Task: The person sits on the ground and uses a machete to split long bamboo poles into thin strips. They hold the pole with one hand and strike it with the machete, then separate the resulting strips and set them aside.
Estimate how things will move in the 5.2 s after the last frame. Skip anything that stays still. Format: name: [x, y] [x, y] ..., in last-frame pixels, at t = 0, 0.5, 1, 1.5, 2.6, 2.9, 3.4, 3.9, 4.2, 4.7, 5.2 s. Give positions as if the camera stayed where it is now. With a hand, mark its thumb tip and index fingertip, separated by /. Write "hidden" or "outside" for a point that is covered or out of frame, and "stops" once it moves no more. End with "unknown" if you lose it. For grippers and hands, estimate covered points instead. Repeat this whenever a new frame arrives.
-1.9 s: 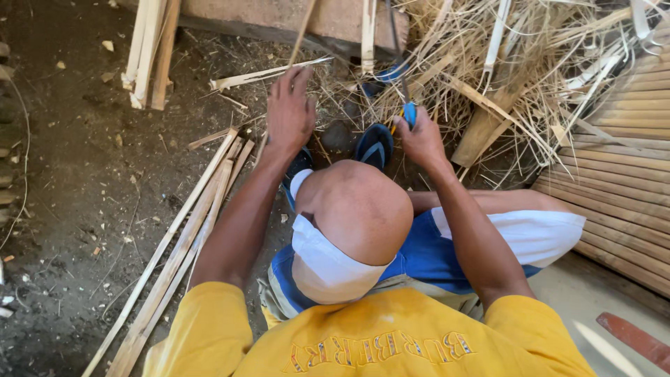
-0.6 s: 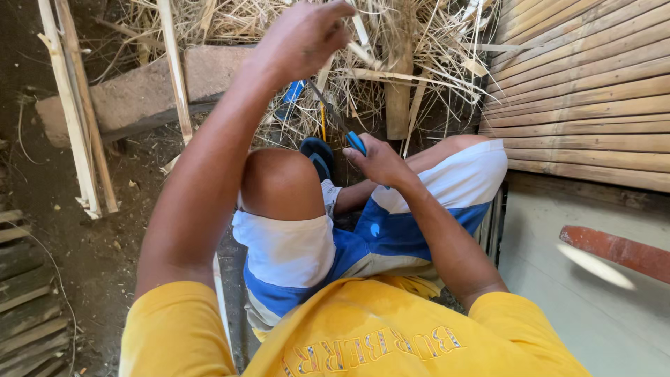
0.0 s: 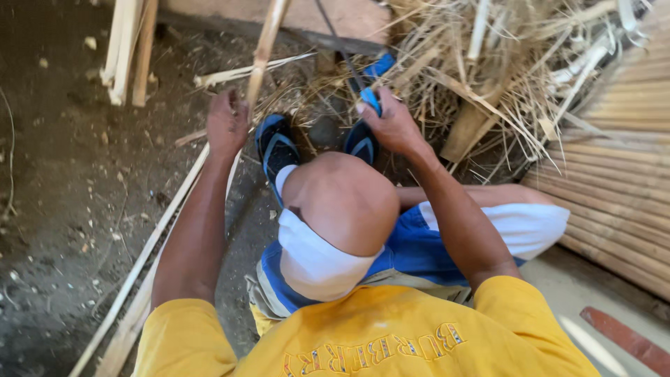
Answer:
machete with blue handle: [343, 54] [316, 54] [332, 47] [299, 77] [279, 121] [371, 24] [293, 68] [331, 23] [331, 34] [319, 57] [342, 52]
long bamboo strip: [254, 89] [256, 123] [262, 136] [264, 141] [255, 137] [248, 165] [238, 152] [217, 166] [225, 189] [142, 147] [222, 101]
left hand: [244, 102]/[233, 89] [259, 130]/[253, 123] [264, 139]/[257, 143] [264, 144]/[270, 152] [257, 147]/[249, 142] [249, 168]/[248, 169] [238, 150]/[249, 152] [248, 154]/[236, 135] [256, 102]/[274, 98] [197, 87]/[199, 75] [223, 102]/[237, 116]
right hand: [361, 108]/[372, 103] [339, 94]/[354, 92] [355, 81]/[376, 78] [356, 115]/[374, 100] [341, 136]/[356, 119] [384, 61]/[396, 69] [352, 92]/[363, 83] [356, 67]/[378, 59] [352, 75]/[371, 65] [347, 114]/[366, 110] [360, 119]/[374, 119]

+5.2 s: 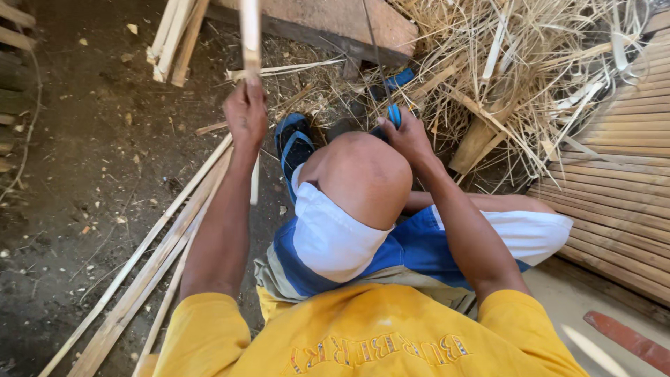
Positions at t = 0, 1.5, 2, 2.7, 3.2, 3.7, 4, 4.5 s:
machete with blue handle: [376, 54] [423, 31] [306, 95] [313, 80] [305, 105] [407, 37] [386, 45] [372, 50]
long bamboo strip: [252, 79] [267, 150] [274, 126] [284, 119] [294, 121] [288, 131] [311, 110] [289, 127]
left hand: [254, 80]/[263, 97] [275, 151]/[273, 156] [277, 130]/[268, 135] [290, 126]/[278, 127] [296, 129]/[294, 138] [291, 131]/[286, 130] [333, 92]/[332, 88] [302, 110]/[296, 109]
right hand: [381, 121]/[393, 123] [422, 60]/[431, 66] [369, 123]/[385, 116] [370, 124]/[382, 116] [369, 135]/[381, 129] [426, 72]/[438, 78] [400, 89]/[413, 95] [399, 98]/[414, 95]

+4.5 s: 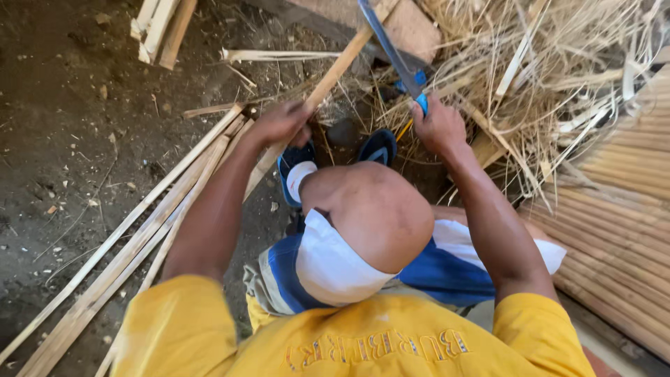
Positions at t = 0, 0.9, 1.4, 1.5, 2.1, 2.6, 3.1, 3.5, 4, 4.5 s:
machete with blue handle: [390, 52] [410, 34] [331, 68] [325, 99] [330, 67] [427, 30] [336, 56] [431, 56] [363, 70] [389, 67]
long bamboo strip: [293, 124] [267, 145] [260, 149] [262, 151] [282, 132] [261, 145] [264, 145] [266, 152] [283, 131] [303, 109]
left hand: [309, 107]/[303, 105] [275, 144]/[270, 141] [287, 126]/[273, 131] [279, 135]/[268, 136] [294, 127]/[291, 128] [269, 143]/[267, 147] [272, 136]/[269, 136] [284, 149]/[275, 125] [290, 129]/[284, 128] [310, 108]/[303, 87]
right hand: [412, 106]/[428, 105] [420, 75]/[435, 80] [379, 123]/[397, 117] [384, 127]/[402, 118] [376, 125]/[390, 120] [433, 69]/[436, 80] [381, 120]/[397, 115] [440, 94]/[455, 99] [401, 123]/[422, 118] [403, 114]/[419, 113]

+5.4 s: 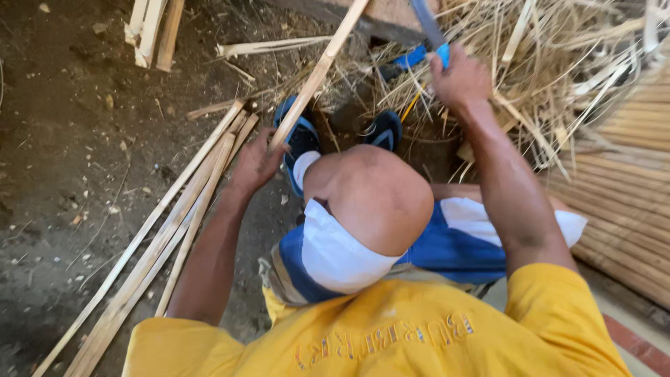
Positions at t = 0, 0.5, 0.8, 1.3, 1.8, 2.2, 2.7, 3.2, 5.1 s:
machete with blue handle: [428, 23] [393, 32] [356, 41] [348, 47] [418, 28] [408, 32] [398, 37] outside outside
long bamboo strip: [274, 145] [265, 145] [282, 134] [236, 170] [227, 157] [221, 165] outside outside outside
left hand: [282, 148]/[275, 138] [277, 134]/[270, 134] [288, 132]/[288, 133] [264, 135]/[262, 130] [299, 119]/[301, 114] [274, 100]/[281, 90] outside outside outside
right hand: [428, 67]/[444, 72] [408, 79]/[425, 81] [397, 95]/[416, 94] [396, 103]/[412, 89] [423, 75]/[436, 82] [417, 81]/[424, 92] [400, 117]/[413, 102] [396, 95]/[414, 58] [392, 60]/[403, 45]

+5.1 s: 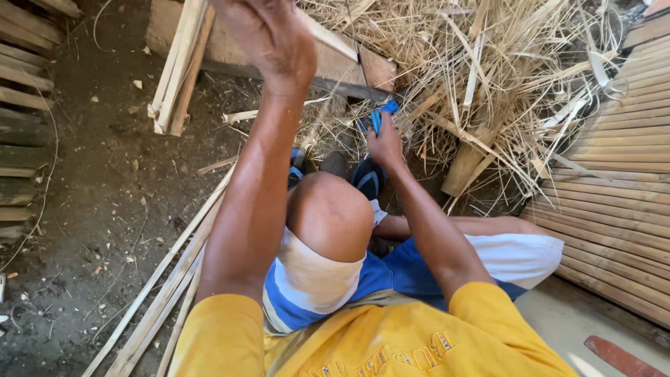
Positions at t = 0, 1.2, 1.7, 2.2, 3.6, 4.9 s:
machete with blue handle: [362, 68] [366, 70] [371, 76] [371, 73] [313, 130] [338, 120]
long bamboo strip: [304, 21] [298, 28] [297, 36] [296, 44] [192, 281] [192, 281]
long bamboo strip: [193, 68] [193, 68] [193, 68] [193, 68] hidden [245, 143]
left hand: outside/[272, 9] [232, 14]/[256, 29] unknown
right hand: [370, 124]/[379, 112] [386, 121]/[384, 136] [381, 116]/[378, 137] [386, 117]/[382, 135] [357, 158]/[365, 145] [348, 152]/[360, 146]

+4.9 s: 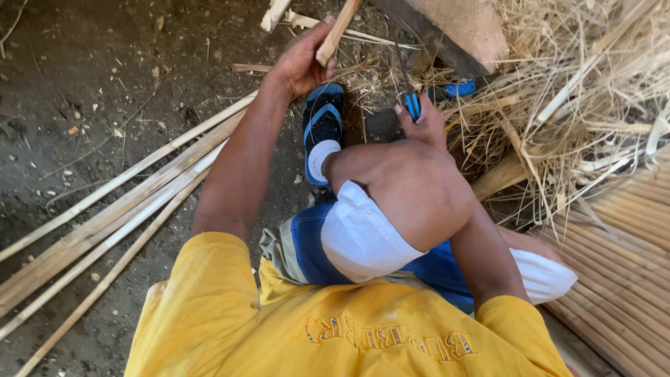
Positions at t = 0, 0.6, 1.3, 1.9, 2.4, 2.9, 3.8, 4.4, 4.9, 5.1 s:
machete with blue handle: [403, 68] [433, 69] [466, 54] [436, 49] [442, 43] [439, 54] [471, 61] [367, 79] [483, 53] [475, 57]
long bamboo strip: [331, 42] [362, 71] [357, 95] [343, 90] [353, 96] [366, 84] [360, 95] [368, 92] [362, 101] [385, 94]
left hand: [324, 13]/[343, 31] [361, 72]/[369, 68] [352, 97]/[347, 114] [336, 100]/[330, 116] [346, 86]/[344, 102] [365, 81]/[364, 96] [336, 94]/[338, 119] [354, 93]/[347, 110] [342, 114]/[334, 136] [380, 80]/[383, 103]
right hand: [398, 107]/[412, 106] [416, 118]/[430, 116] [468, 90]/[477, 95] [453, 89]/[468, 93] [451, 89]/[462, 96] [443, 98]/[450, 109] [476, 96]/[482, 107] [437, 106]/[448, 111] [486, 85]/[489, 102] [471, 82]/[470, 101]

